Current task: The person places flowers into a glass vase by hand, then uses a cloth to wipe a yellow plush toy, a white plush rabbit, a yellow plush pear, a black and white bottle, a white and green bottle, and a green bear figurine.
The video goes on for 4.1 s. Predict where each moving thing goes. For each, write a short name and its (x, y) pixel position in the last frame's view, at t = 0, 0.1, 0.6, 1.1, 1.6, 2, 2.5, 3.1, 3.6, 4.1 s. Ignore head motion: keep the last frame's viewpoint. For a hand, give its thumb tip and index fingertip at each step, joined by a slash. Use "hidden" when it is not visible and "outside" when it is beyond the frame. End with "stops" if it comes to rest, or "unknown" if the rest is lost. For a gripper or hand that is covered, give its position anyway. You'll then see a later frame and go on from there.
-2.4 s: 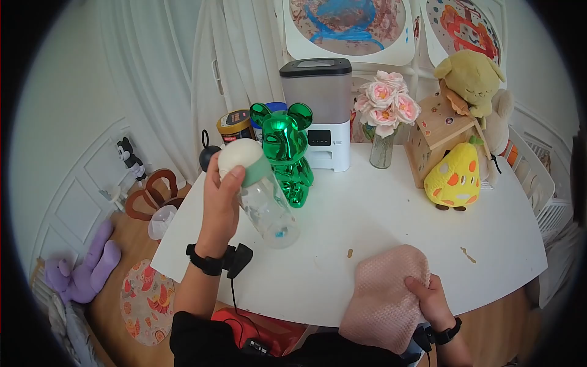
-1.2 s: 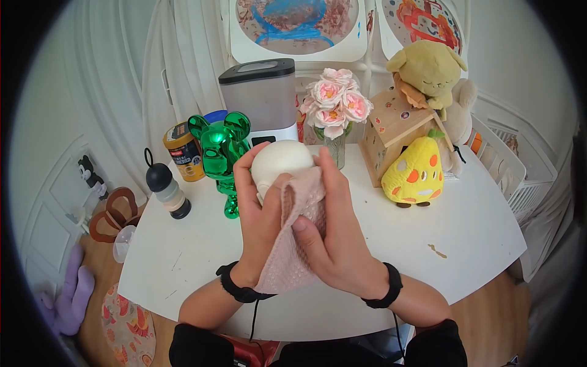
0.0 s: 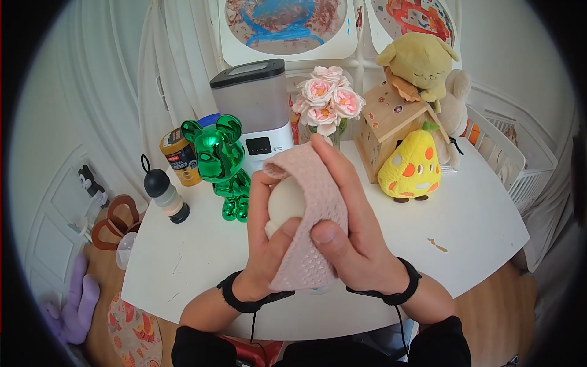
clear bottle with white and green lid: (286, 204) (261, 196) (225, 187) (211, 205) (217, 194) (228, 221) (244, 183) (245, 171) (329, 295) hidden
pink textured cloth: (310, 216) (295, 213) (280, 230) (278, 249) (284, 242) (296, 276) (291, 210) (286, 219) (305, 224) (307, 217)
left hand: (297, 209)/(286, 168) (257, 200)/(266, 166) (185, 193)/(238, 153) (140, 183)/(183, 137) (176, 184)/(220, 146) (150, 194)/(212, 132) (221, 185)/(217, 136) (211, 155)/(253, 143) (242, 202)/(306, 188) (288, 243)/(269, 196)
right hand: (315, 233)/(321, 139) (295, 240)/(308, 149) (275, 262)/(299, 167) (276, 277)/(274, 205) (281, 272)/(285, 201) (297, 299)/(262, 247) (294, 236)/(308, 173) (293, 259)/(293, 207) (303, 242)/(293, 171) (291, 260)/(297, 189)

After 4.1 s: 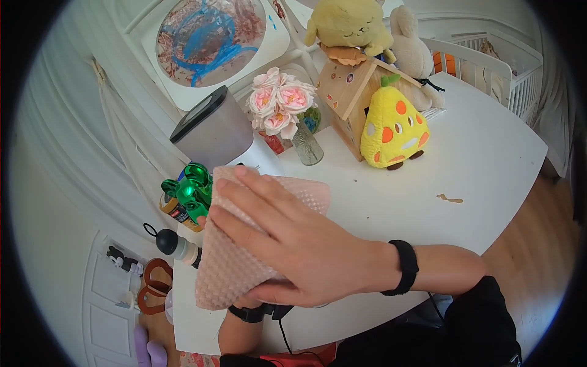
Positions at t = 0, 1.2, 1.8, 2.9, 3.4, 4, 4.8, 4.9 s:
clear bottle with white and green lid: hidden (335, 284) (204, 241) (251, 216) (206, 198) (220, 203) (204, 211) (210, 225)
pink textured cloth: (246, 243) (251, 244) (251, 255) (282, 251) (274, 251) (247, 237) (276, 221) (324, 251)
left hand: (267, 262)/(239, 225) (237, 244)/(254, 216) (149, 240)/(180, 203) (287, 260)/(270, 211) (213, 227)/(228, 192) (182, 234)/(212, 192) (169, 233)/(174, 185) (163, 246)/(198, 189)
right hand: (250, 284)/(222, 224) (255, 256)/(243, 205) (251, 276)/(261, 222) (263, 251)/(231, 182) (252, 206)/(244, 200) (245, 252)/(250, 193) (264, 210)/(255, 157) (259, 186)/(262, 166)

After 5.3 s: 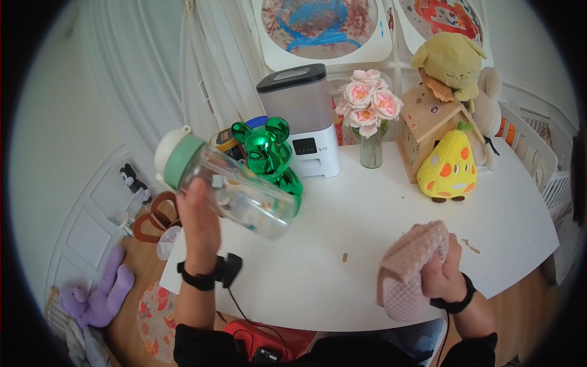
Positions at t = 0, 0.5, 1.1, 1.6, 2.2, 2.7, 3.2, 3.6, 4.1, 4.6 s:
pink textured cloth: (410, 269) (401, 310) (389, 317) (392, 316) (406, 312) (445, 269) (421, 278) (466, 258) (388, 215) (360, 190)
shiny green bear figurine: (271, 161) (271, 161) (271, 161) (271, 161) (272, 166) (318, 189) (333, 198) (340, 200) (339, 200) (327, 200)
left hand: (197, 181)/(204, 153) (239, 188)/(215, 154) (241, 186)/(219, 159) (239, 185)/(215, 162) (278, 154)/(263, 140) (318, 181)/(297, 161) (321, 194)/(306, 165) (352, 202)/(315, 162) (348, 216)/(314, 168) (350, 212)/(322, 164)
right hand: (421, 254)/(400, 253) (407, 289)/(398, 288) (387, 301)/(384, 297) (388, 299)/(385, 295) (427, 274)/(406, 283) (476, 217)/(465, 219) (444, 274)/(437, 259) (483, 205)/(475, 219) (407, 150)/(389, 144) (404, 209)/(369, 169)

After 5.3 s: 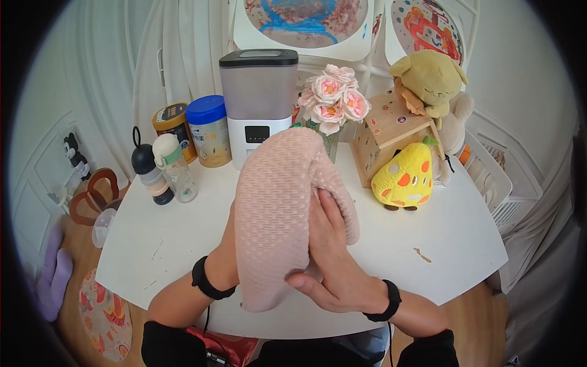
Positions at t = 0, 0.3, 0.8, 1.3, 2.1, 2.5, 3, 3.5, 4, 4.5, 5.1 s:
pink textured cloth: (284, 211) (285, 208) (297, 224) (328, 195) (321, 194) (294, 185) (285, 178) (278, 215) (302, 207) (292, 196) (297, 207)
shiny green bear figurine: (285, 183) (283, 176) (280, 165) hidden hidden hidden hidden (272, 146) (286, 186) (282, 144) (289, 232)
left hand: (299, 233)/(292, 179) (301, 238)/(283, 170) (296, 227)/(294, 166) (269, 170)/(258, 140) (268, 169)/(269, 153) (276, 196)/(268, 165) (248, 175)/(251, 145) (272, 150)/(282, 130) (269, 149)/(294, 147) (289, 185)/(283, 142) (270, 160)/(286, 152)
right hand: (283, 281)/(304, 200) (275, 264)/(303, 182) (282, 271)/(288, 218) (315, 189)/(316, 145) (266, 264)/(305, 181) (274, 217)/(296, 152) (282, 217)/(296, 150) (299, 222)/(304, 169) (314, 169)/(317, 160) (290, 251)/(274, 200) (274, 163)/(294, 144)

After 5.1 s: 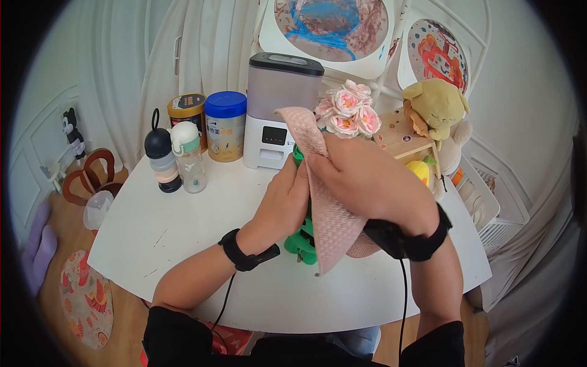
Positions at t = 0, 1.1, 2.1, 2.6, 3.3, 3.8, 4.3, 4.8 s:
pink textured cloth: (328, 204) (347, 204) (330, 224) (355, 185) (353, 189) (350, 212) (350, 215) (359, 245)
shiny green bear figurine: (304, 229) (304, 186) (322, 186) (282, 204) (307, 201) (324, 179) (323, 180) (336, 189)
left hand: (304, 160)/(313, 155) (302, 158)/(307, 148) (325, 174)/(315, 151) (313, 190)/(302, 152) (331, 180)/(319, 157) (322, 167)/(320, 156) (326, 169)/(323, 155) (330, 208)/(313, 169)
right hand: (317, 162)/(329, 149) (356, 186)/(352, 149) (346, 174)/(332, 171) (354, 168)/(364, 139) (353, 192)/(360, 162) (324, 224)/(354, 188) (356, 202)/(352, 191) (341, 267)/(362, 226)

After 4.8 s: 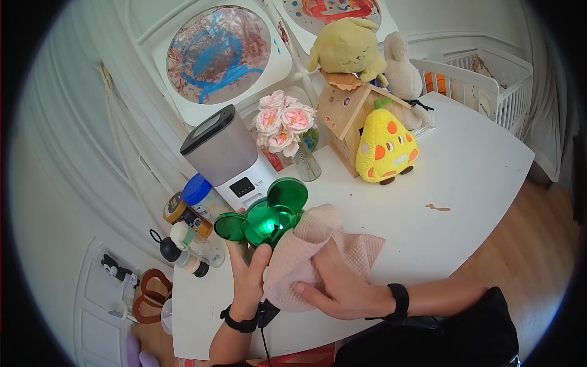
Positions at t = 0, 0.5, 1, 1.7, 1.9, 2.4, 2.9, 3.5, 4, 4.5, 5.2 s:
pink textured cloth: (307, 257) (292, 253) (282, 269) (278, 255) (291, 274) (270, 254) (328, 268) (282, 249) (317, 269) (280, 247) (290, 262)
shiny green bear figurine: (266, 220) (263, 233) (252, 252) (250, 292) (269, 251) (238, 297) (270, 257) (251, 283) (266, 247) (248, 222) (254, 228)
left hand: (261, 242)/(244, 215) (242, 239)/(260, 209) (245, 239)/(243, 214) (253, 245)/(254, 228) (244, 241)/(258, 231) (246, 235)/(252, 230) (240, 236)/(256, 229) (246, 235)/(253, 227) (232, 222)/(249, 219) (213, 202)/(224, 195) (215, 204)/(232, 199)
right hand: (299, 284)/(303, 238) (299, 248)/(285, 207) (289, 285)/(269, 244) (294, 233)/(275, 238) (297, 288)/(295, 236) (266, 217)/(258, 201) (296, 308)/(285, 287) (271, 208)/(257, 223) (286, 298)/(275, 278) (264, 270)/(259, 243) (275, 280)/(270, 245)

